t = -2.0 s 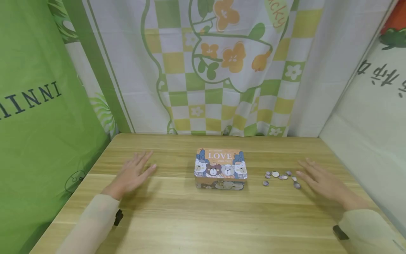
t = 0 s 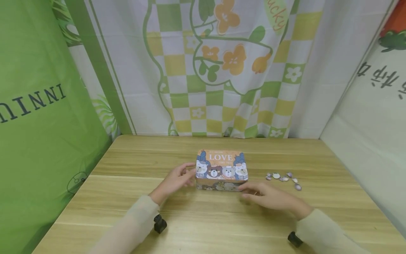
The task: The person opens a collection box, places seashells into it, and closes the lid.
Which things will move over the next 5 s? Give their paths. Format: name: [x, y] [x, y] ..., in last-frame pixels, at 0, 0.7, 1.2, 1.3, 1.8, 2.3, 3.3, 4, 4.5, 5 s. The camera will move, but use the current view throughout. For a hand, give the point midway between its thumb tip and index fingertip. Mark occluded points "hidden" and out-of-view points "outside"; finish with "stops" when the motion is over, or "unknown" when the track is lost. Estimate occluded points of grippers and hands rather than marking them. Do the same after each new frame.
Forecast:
left hand: [201, 166] [202, 167] [202, 168] [202, 167] [202, 165] [202, 161] [202, 158] [201, 153] [201, 146] [200, 141]
right hand: [244, 191] [232, 192] [229, 191] [228, 191] [226, 190] [226, 185] [235, 174] [254, 159] [252, 152] [249, 146]

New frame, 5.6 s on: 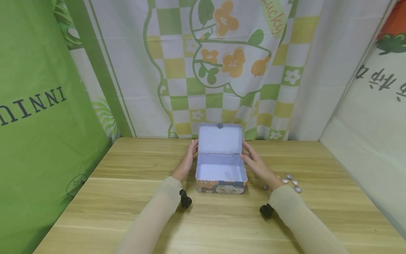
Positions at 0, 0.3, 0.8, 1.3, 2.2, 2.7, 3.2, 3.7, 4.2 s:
left hand: [201, 139] [202, 142] [202, 144] [202, 144] [205, 165] [205, 167] [205, 168] unknown
right hand: [245, 147] [245, 148] [245, 149] [246, 151] [251, 156] [257, 159] [265, 171] [267, 184] [268, 186]

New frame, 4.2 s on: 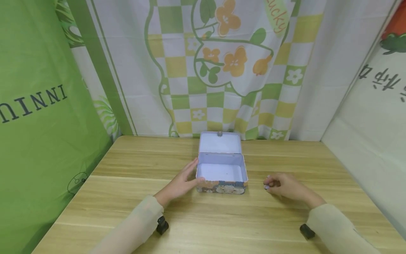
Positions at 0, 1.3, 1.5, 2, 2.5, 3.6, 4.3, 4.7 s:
small purple seashell: [267, 187] [255, 169] [248, 168] [228, 166] [214, 168] [204, 171] stops
right hand: [268, 186] [256, 168] [250, 167] [232, 166] [217, 167] [214, 168] [233, 165] [248, 163]

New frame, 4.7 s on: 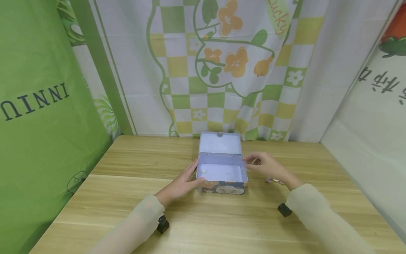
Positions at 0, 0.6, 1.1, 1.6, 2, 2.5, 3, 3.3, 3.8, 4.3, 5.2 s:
round white seashell: [277, 179] [277, 179] [276, 178] [276, 177] [275, 171] [268, 162] [252, 160] [240, 160] [223, 162] [215, 167] [215, 176]
right hand: [248, 164] [271, 169] [277, 177] [276, 177] [274, 171] [268, 162] [253, 160] [242, 161] [225, 162] [216, 167] [216, 167]

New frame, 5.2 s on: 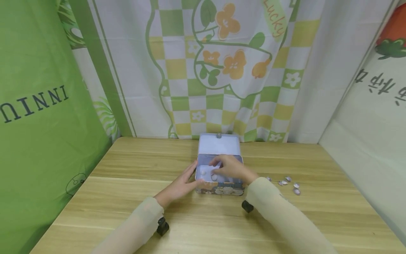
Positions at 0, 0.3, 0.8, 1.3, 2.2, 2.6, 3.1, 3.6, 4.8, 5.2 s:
small purple seashell: [268, 179] [268, 179] [268, 179] [268, 179] [269, 179] [269, 179] [269, 176] [267, 168] [230, 160] [218, 162]
right hand: [215, 168] [219, 166] [235, 164] [253, 165] [269, 177] [269, 178] [270, 175] [268, 167] [233, 161] [221, 162]

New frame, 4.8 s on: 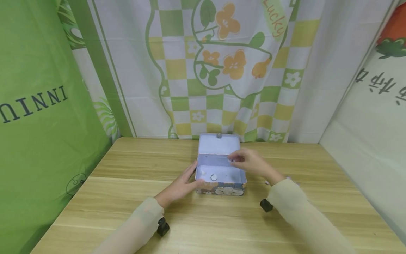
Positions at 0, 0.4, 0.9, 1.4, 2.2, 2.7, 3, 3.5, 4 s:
small purple seashell: [230, 160] [218, 163] [210, 168] [205, 169] stops
right hand: [234, 161] [221, 162] [213, 166] [212, 167] [222, 166] [238, 167] [248, 169] [265, 177] [268, 181]

